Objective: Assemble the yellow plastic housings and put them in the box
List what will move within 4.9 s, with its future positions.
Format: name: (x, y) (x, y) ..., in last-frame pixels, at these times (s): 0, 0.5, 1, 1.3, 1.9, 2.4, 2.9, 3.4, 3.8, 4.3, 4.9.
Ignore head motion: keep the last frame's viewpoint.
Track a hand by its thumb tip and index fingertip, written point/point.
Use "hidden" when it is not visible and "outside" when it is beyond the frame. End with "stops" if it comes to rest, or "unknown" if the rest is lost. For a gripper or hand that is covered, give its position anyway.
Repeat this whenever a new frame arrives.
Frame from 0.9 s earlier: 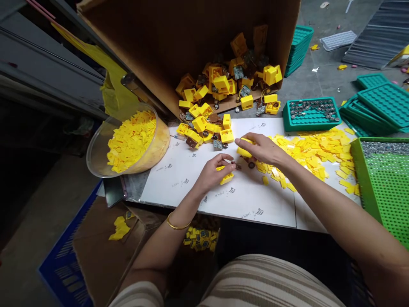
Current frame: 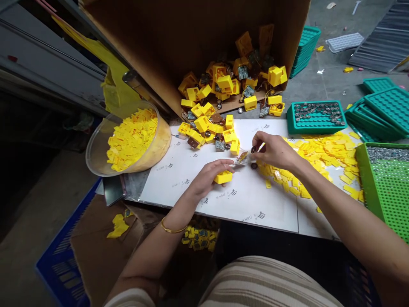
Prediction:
yellow plastic housing with wired circuit board: (224, 177) (240, 210) (249, 209) (255, 211) (265, 204) (271, 205) (272, 205) (276, 217) (273, 217) (269, 204) (280, 219)
left hand: (232, 165)/(235, 163) (245, 204)/(247, 190) (255, 215)/(255, 199) (260, 210)/(261, 203) (273, 217)/(270, 195) (274, 212)/(282, 196) (282, 219)/(282, 198) (286, 229)/(282, 206) (281, 219)/(282, 209) (278, 208)/(275, 195) (288, 218)/(286, 209)
right hand: (254, 157)/(254, 151) (283, 201)/(275, 199) (271, 199)/(268, 196) (271, 197)/(270, 195) (276, 208)/(273, 202) (279, 208)/(275, 206) (284, 213)/(278, 215) (274, 200)/(270, 182) (285, 201)/(282, 197) (298, 208)/(293, 201) (304, 207)/(298, 185)

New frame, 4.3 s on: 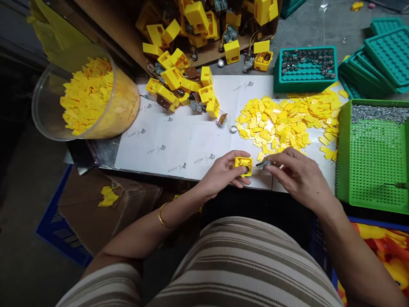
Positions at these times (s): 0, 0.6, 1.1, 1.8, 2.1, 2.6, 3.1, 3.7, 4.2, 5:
yellow plastic housing with wired circuit board: (243, 166) (251, 178) (255, 173) (255, 164) (255, 166) (254, 169) (256, 172) (253, 174) (283, 168) (308, 176)
grey electric screwdriver: (401, 185) (401, 185) (401, 185) (401, 185) (401, 185) (401, 185) (401, 185) (401, 185) outside hidden
left hand: (250, 168)/(250, 158) (258, 176)/(259, 170) (257, 170)/(262, 164) (254, 161)/(261, 155) (256, 169)/(261, 159) (250, 177)/(263, 162) (253, 176)/(265, 162) (257, 174)/(263, 161) (293, 169)/(285, 155) (319, 179)/(312, 172)
right hand: (268, 167)/(265, 161) (273, 165)/(271, 144) (273, 165)/(271, 160) (265, 185)/(259, 186) (264, 184)/(255, 182) (271, 183)/(258, 174) (269, 178)/(260, 172) (260, 171)/(252, 167) outside outside

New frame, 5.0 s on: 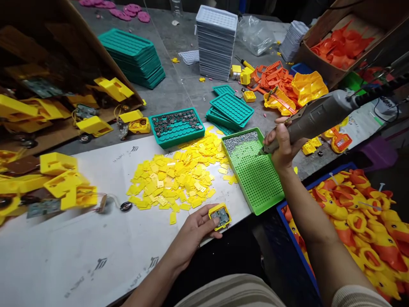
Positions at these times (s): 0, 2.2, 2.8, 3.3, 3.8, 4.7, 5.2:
yellow plastic housing with wired circuit board: (219, 217) (220, 215) (220, 219) (197, 238) (182, 215) (166, 206) (165, 204)
grey electric screwdriver: (314, 118) (285, 194) (283, 185) (305, 174) (307, 182) stops
left hand: (224, 217)/(225, 206) (224, 216)/(227, 207) (226, 219)/(227, 216) (187, 222)/(205, 222) (179, 233)/(191, 196) (162, 209)/(173, 188) (164, 208)/(175, 187)
right hand: (278, 124)/(277, 123) (242, 236)/(233, 204) (210, 261)/(215, 229) (300, 191)/(292, 175) (201, 155)/(197, 146) (178, 128)/(174, 127) (177, 133)/(173, 131)

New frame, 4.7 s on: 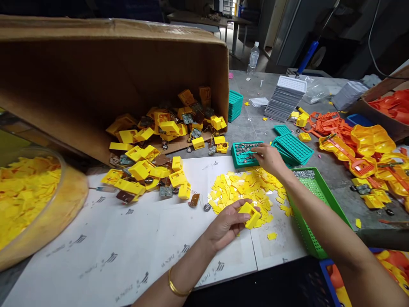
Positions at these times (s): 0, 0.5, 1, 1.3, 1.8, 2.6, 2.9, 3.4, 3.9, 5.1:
yellow plastic housing with wired circuit board: (249, 215) (247, 214) (235, 201) (232, 196) (231, 195) (229, 195) (226, 194) (229, 196) (226, 195) (233, 200)
left hand: (251, 216)/(251, 202) (251, 216)/(251, 201) (237, 199)/(233, 191) (231, 195)/(233, 185) (231, 195)/(231, 185) (229, 193)/(231, 186) (228, 192)/(230, 185) (233, 196)/(233, 187) (229, 193)/(230, 186) (234, 198)/(234, 192)
right hand: (255, 155)/(250, 153) (252, 158)/(248, 156) (246, 173)/(245, 172) (239, 194)/(234, 196) (238, 192)/(236, 193) (243, 171)/(240, 173) (233, 193)/(232, 194) (236, 197)/(237, 197) (235, 200)/(229, 187) (251, 221)/(250, 222)

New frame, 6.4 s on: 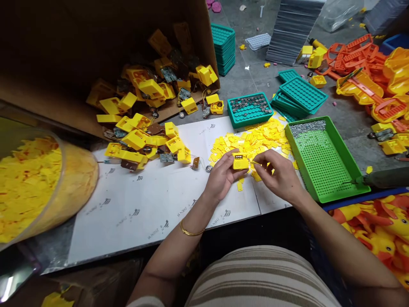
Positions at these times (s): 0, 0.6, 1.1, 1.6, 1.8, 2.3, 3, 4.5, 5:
yellow plastic housing with wired circuit board: (240, 161) (241, 161) (236, 162) (243, 164) (244, 169) (281, 186) (280, 183) (285, 187) (171, 271)
grey electric screwdriver: (387, 178) (387, 178) (387, 178) outside outside outside (389, 104) hidden (353, 189)
flat yellow battery cover: (255, 163) (240, 156) (237, 158) (243, 161) (245, 166) (282, 185) (281, 182) (285, 184) (171, 269)
left hand: (234, 156)/(238, 151) (235, 157)/(238, 152) (235, 156)/(238, 154) (239, 157)/(244, 157) (247, 162)/(249, 161) (286, 179)/(285, 180) (285, 179)/(282, 177) (297, 182)/(295, 181) (180, 269)/(187, 260)
right hand: (256, 165)/(251, 161) (244, 155)/(245, 155) (236, 159)/(234, 156) (394, 170)/outside (367, 160)/(371, 152) (351, 117)/(357, 112) (337, 114)/(338, 113) unknown

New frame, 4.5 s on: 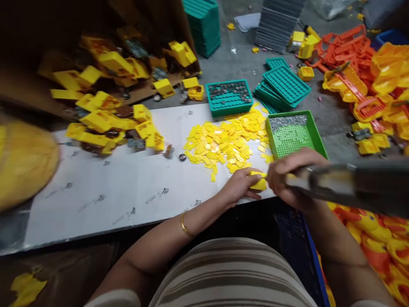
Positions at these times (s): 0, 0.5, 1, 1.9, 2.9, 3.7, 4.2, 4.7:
yellow plastic housing with wired circuit board: (258, 181) (134, 255) hidden hidden hidden hidden hidden hidden
yellow plastic housing with wired circuit board: (155, 142) (155, 142) (155, 142) (157, 161) (183, 173) (193, 180) (193, 187) (199, 192)
flat yellow battery cover: (258, 178) (134, 253) hidden hidden hidden hidden hidden hidden
left hand: (269, 177)/(269, 177) (142, 253)/(154, 245) (142, 150)/(147, 148) (162, 155)/(160, 154) (190, 187)/(179, 170) (179, 170)/(201, 168) (182, 173)/(205, 178) (191, 177)/(210, 188)

